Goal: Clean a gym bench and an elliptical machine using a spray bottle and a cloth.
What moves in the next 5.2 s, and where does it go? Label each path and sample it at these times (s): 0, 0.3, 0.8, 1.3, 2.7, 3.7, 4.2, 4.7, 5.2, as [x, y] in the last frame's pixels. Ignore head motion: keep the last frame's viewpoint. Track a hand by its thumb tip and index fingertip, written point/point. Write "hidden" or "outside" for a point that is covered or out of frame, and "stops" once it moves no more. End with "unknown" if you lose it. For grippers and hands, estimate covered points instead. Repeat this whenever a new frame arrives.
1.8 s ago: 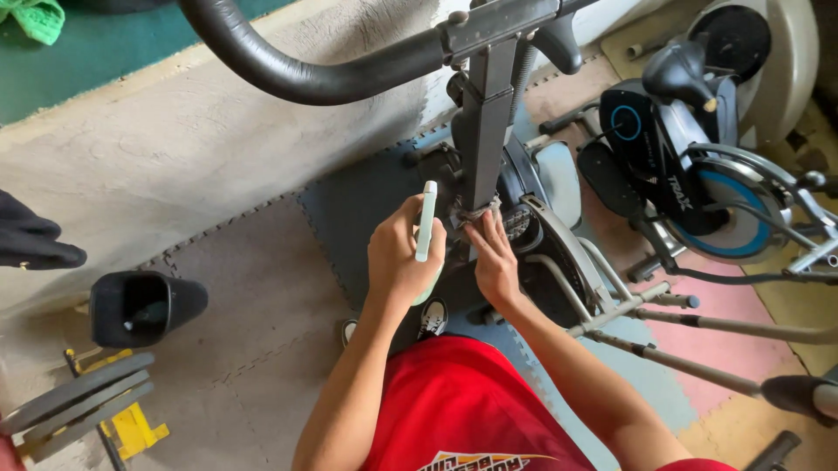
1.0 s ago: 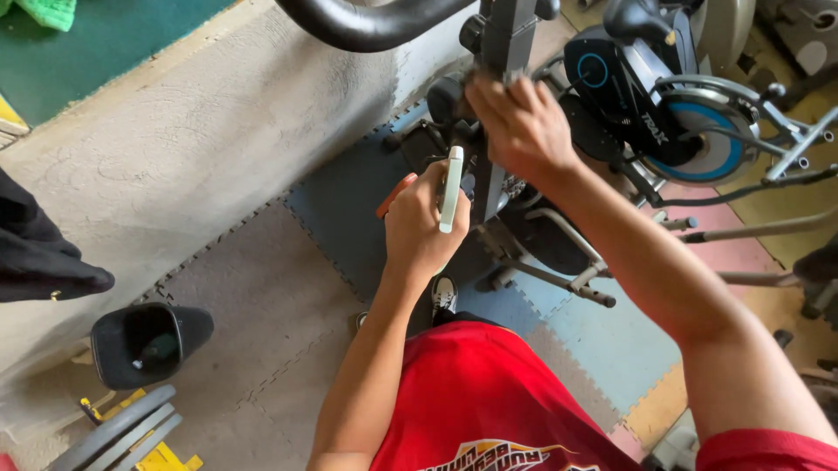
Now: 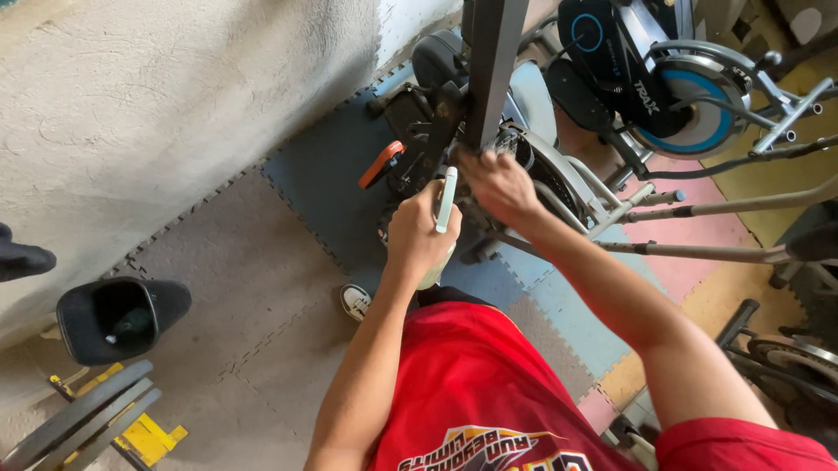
pale green spray bottle: [441, 235] [431, 241] [416, 244] [411, 242] [394, 238] [389, 235] [403, 231] [494, 193] [534, 194]
gray-brown cloth: [477, 157] [487, 136] [445, 101] [431, 114] [447, 149] [438, 159] [434, 163] [536, 118] [505, 64]
left hand: [449, 202]/[448, 198] [442, 206]/[441, 203] [425, 207]/[424, 200] [417, 215]/[421, 200] [398, 212]/[400, 202] [391, 212]/[388, 205] [407, 203]/[401, 193] [503, 171]/[502, 166] [538, 169]/[534, 157]
right hand: [483, 177]/[463, 158] [490, 164]/[459, 142] [465, 139]/[437, 116] [450, 142]/[429, 118] [452, 179]/[441, 151] [425, 180]/[427, 171] [442, 187]/[436, 180] [559, 124]/[545, 101] [519, 81]/[513, 46]

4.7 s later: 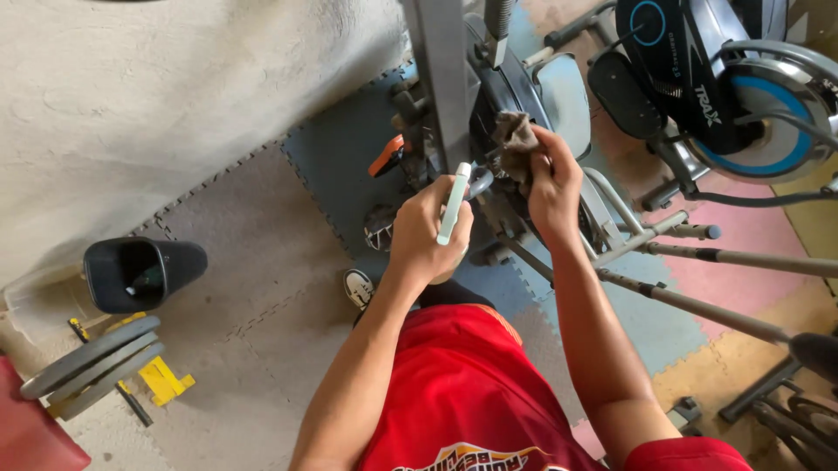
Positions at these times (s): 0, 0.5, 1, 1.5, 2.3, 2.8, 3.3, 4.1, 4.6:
pale green spray bottle: [450, 220] [491, 226] [481, 222] [475, 224] [448, 264] [449, 263] [431, 279] [397, 296] [383, 302]
gray-brown cloth: [516, 144] [489, 86] [477, 127] [477, 143] [490, 171] [491, 179] [499, 182] [452, 182] [443, 194]
left hand: [461, 200]/[464, 193] [498, 203]/[497, 189] [488, 200]/[486, 180] [479, 201]/[478, 187] [460, 246]/[457, 246] [463, 243]/[459, 240] [443, 259]/[442, 255] [411, 276]/[410, 260] [399, 283]/[398, 272]
right hand: [538, 153]/[526, 129] [502, 106]/[500, 68] [478, 129]/[465, 124] [481, 155]/[474, 139] [499, 161]/[494, 172] [498, 188]/[495, 175] [506, 184]/[507, 173] [437, 204]/[437, 192] [452, 205]/[443, 190]

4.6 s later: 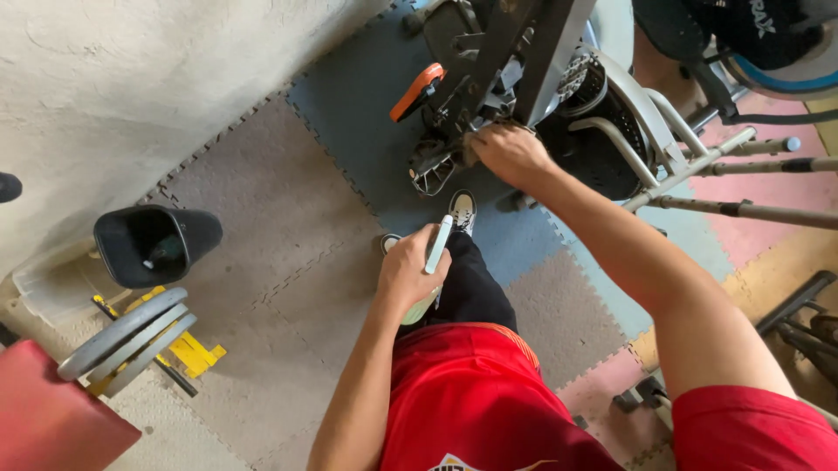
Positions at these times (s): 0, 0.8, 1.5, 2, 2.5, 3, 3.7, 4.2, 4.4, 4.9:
pale green spray bottle: [428, 272] [504, 176] [550, 131] [548, 157] [487, 186] [442, 206] [353, 248] [331, 235] [328, 227] [303, 179]
gray-brown cloth: [477, 144] [622, 113] [673, 28] hidden hidden hidden hidden hidden hidden hidden
gray exercise machine with black handlebars and pedals: [530, 59] [530, 59] [530, 59] [627, 32] [538, 69] [477, 89] [373, 142] [339, 127] [323, 114] [266, 61]
left hand: [444, 250]/[441, 237] [506, 157]/[522, 93] [571, 100]/outside [559, 135]/[576, 64] [482, 162]/[492, 102] [441, 172]/[445, 115] [338, 221]/[335, 159] [308, 212]/[294, 142] [307, 206]/[293, 138] [269, 153]/[249, 84]
right hand: [487, 156]/[476, 140] [603, 68]/outside outside outside [503, 47]/[525, 37] [417, 77]/[445, 64] [291, 146]/[318, 130] [246, 112]/[288, 100] [236, 102]/[274, 90] [168, 26]/[218, 16]

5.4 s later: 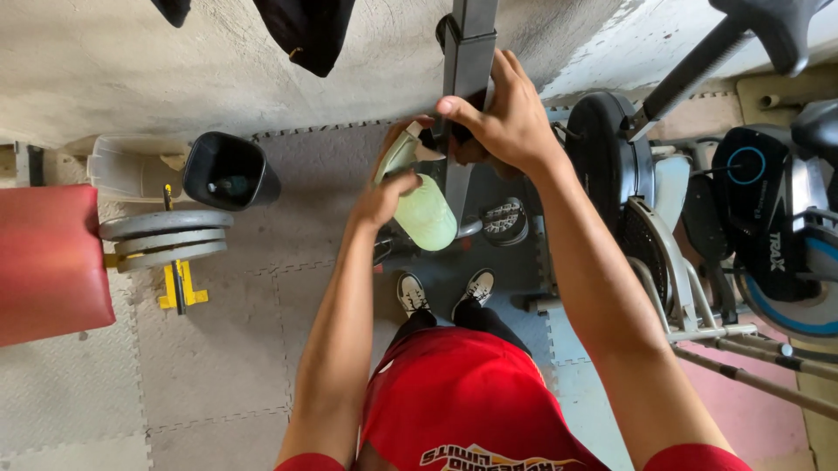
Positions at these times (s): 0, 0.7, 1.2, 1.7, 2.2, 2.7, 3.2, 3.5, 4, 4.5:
pale green spray bottle: [422, 199] [448, 278] [498, 289] [502, 275] [505, 261] [498, 263] [497, 266] [503, 258] [508, 241] [498, 262]
gray-brown cloth: [474, 147] [527, 218] [550, 208] [531, 189] [476, 209] [485, 207] [503, 209] [531, 184] [516, 199] [507, 217]
left hand: [414, 180]/[418, 132] [455, 262]/[456, 241] [506, 269]/[500, 262] [509, 263]/[504, 247] [512, 266]/[504, 240] [502, 267]/[495, 243] [500, 267]/[492, 246] [507, 261]/[500, 237] [508, 240]/[503, 206] [503, 252]/[500, 238]
right hand: [437, 110]/[469, 56] [541, 203]/[525, 195] [563, 198]/[562, 187] [537, 198]/[536, 184] [479, 209]/[473, 205] [495, 208]/[489, 205] [506, 209]/[499, 200] [534, 183]/[536, 177] [516, 207]/[519, 194] [514, 230]/[515, 214]

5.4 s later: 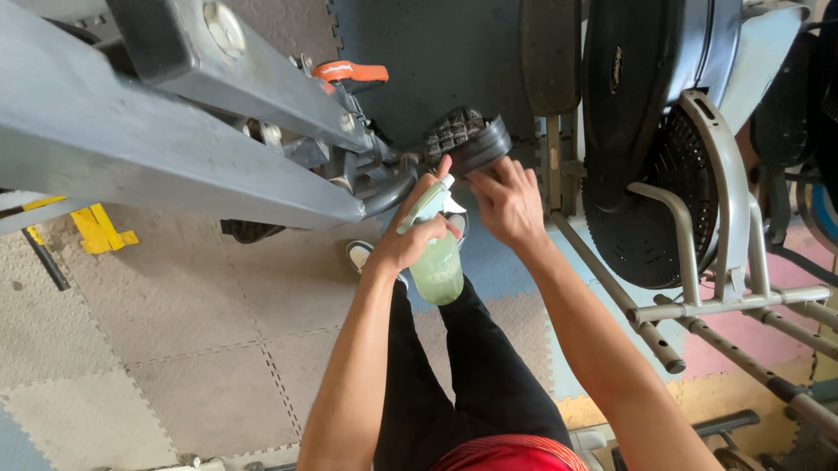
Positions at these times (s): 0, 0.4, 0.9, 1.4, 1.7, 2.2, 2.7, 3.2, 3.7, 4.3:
pale green spray bottle: [435, 249] [442, 252] [446, 236] [441, 229] [441, 237] [440, 240] [445, 241] [457, 231] stops
gray-brown cloth: hidden hidden [526, 130] [485, 108] [451, 138] [453, 139] [502, 107] [505, 146] [477, 182] [490, 195]
left hand: [438, 228]/[451, 166] [450, 239]/[461, 192] [454, 221]/[447, 145] [456, 214]/[445, 147] [454, 220]/[452, 163] [454, 224]/[452, 167] [459, 230]/[448, 163] [474, 209]/[460, 156] [454, 217]/[466, 202] [462, 224]/[466, 207]
right hand: [478, 191]/[472, 176] [484, 177]/[484, 177] [538, 149]/[536, 125] [492, 124]/[490, 108] [467, 154]/[458, 141] [477, 162]/[463, 144] [511, 102]/[506, 110] [511, 160]/[509, 146] [485, 202]/[480, 189] [509, 194]/[502, 186]

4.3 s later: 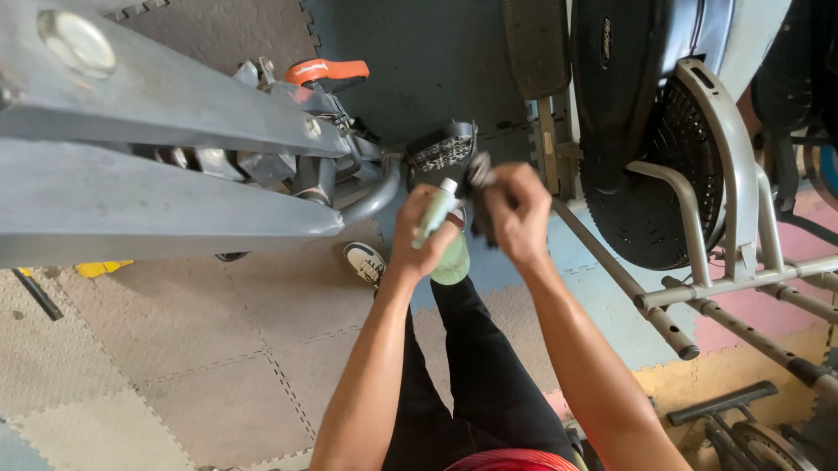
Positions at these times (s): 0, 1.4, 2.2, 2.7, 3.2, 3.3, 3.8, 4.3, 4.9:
pale green spray bottle: [444, 235] [426, 236] [416, 237] [418, 239] [406, 237] [404, 245] [313, 267] [241, 233] [224, 230]
gray-brown cloth: [481, 194] [400, 126] [413, 133] [461, 122] [441, 129] [453, 122] [349, 236] [257, 182] [239, 180]
left hand: [453, 226]/[456, 208] [444, 215]/[421, 154] [435, 217]/[432, 162] [434, 222]/[432, 192] [423, 222]/[422, 203] [418, 235]/[419, 217] [312, 253]/[311, 228] [221, 201]/[212, 191] [213, 195]/[205, 184]
right hand: [500, 191]/[492, 183] [407, 119]/[418, 122] [417, 136]/[410, 128] [410, 159]/[399, 146] [455, 165]/[427, 159] [460, 144]/[444, 146] [374, 239]/[360, 224] [256, 214]/[240, 194] [252, 203]/[237, 186]

